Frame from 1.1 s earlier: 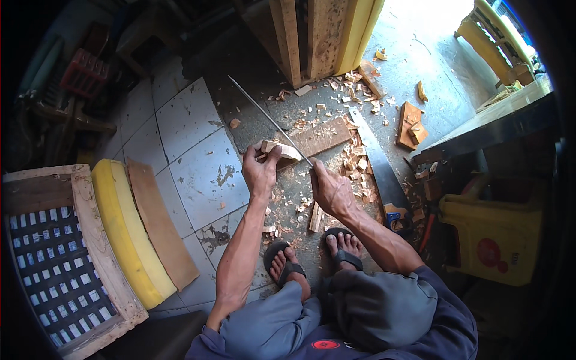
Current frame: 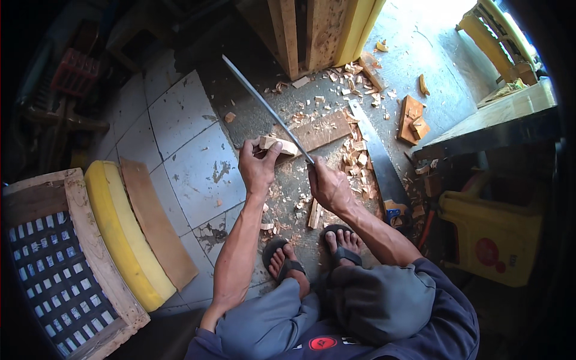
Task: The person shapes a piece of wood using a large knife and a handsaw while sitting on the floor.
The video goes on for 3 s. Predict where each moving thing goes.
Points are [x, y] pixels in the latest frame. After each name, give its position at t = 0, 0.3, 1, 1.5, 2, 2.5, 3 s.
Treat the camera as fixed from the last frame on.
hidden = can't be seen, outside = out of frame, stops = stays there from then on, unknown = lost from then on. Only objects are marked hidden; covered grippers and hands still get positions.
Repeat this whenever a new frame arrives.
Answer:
long-bladed knife: [271, 111] [269, 117] [284, 133] [291, 135] [276, 117] [278, 110] [275, 114]

